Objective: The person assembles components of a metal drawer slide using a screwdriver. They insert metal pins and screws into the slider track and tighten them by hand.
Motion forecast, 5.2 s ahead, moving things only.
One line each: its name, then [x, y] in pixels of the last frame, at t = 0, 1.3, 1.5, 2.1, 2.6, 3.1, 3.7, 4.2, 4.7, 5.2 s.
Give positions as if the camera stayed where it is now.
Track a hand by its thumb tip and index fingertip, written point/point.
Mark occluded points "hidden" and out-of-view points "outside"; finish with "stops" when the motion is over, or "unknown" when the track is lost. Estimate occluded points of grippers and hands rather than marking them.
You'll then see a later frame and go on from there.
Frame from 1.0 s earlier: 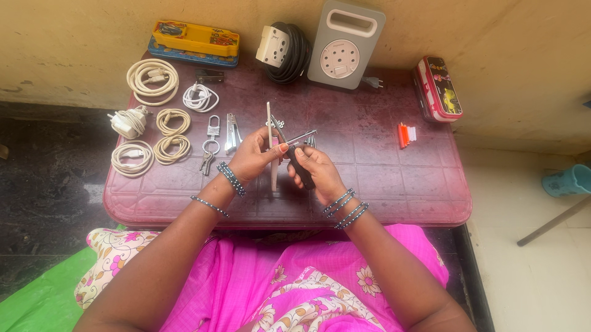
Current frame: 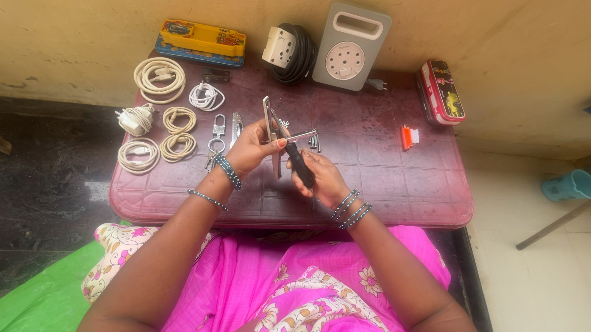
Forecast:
hinged metal stapler-like slide: [276, 141] [278, 143] [277, 145] [287, 136] [386, 94] [361, 122] [365, 128] [337, 126] [344, 136] [337, 136]
black-handled screwdriver: [292, 150] [295, 148] [294, 150] [304, 139] [400, 121] [381, 143] [386, 151] [368, 147] [368, 155] [363, 153]
left hand: [286, 143]/[284, 136] [289, 145]/[286, 141] [289, 146]/[285, 142] [296, 137]/[293, 130] [395, 104]/[389, 109] [375, 122]/[368, 129] [377, 127]/[371, 138] [347, 123]/[347, 133] [352, 130]/[351, 141] [354, 141]/[349, 140]
right hand: [306, 149]/[290, 164] [294, 158]/[297, 154] [303, 154]/[292, 160] [314, 144]/[304, 148] [416, 126]/[388, 131] [388, 155]/[371, 152] [400, 153]/[373, 165] [367, 162]/[374, 158] [366, 167]/[377, 159] [366, 166]/[369, 154]

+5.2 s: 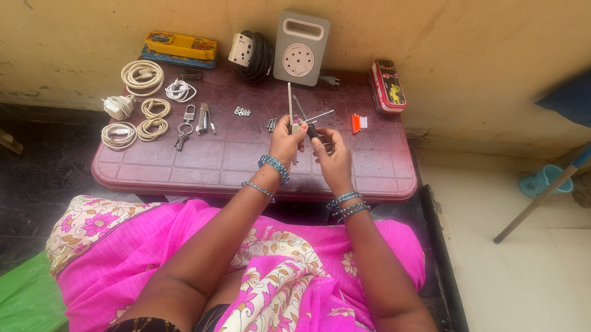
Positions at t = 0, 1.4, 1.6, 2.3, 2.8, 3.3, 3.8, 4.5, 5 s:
hinged metal stapler-like slide: [293, 121] [281, 113] [280, 112] [276, 112] [274, 99] [273, 102] [272, 97] [294, 111] [301, 115]
black-handled screwdriver: [310, 130] [306, 134] [305, 133] [354, 129] [332, 133] [322, 136] [298, 156] [325, 154] [337, 150]
left hand: [307, 124]/[303, 124] [293, 115]/[291, 114] [291, 111]/[289, 113] [277, 103]/[286, 110] [278, 100]/[281, 104] [272, 97]/[283, 100] [266, 92]/[279, 93] [288, 106]/[303, 105] [277, 101]/[311, 95]
right hand: [312, 140]/[317, 132] [306, 143]/[311, 137] [303, 145]/[311, 139] [350, 127]/[341, 133] [325, 137]/[332, 126] [317, 143]/[324, 125] [295, 161]/[295, 146] [316, 138]/[307, 139] [324, 135]/[321, 133]

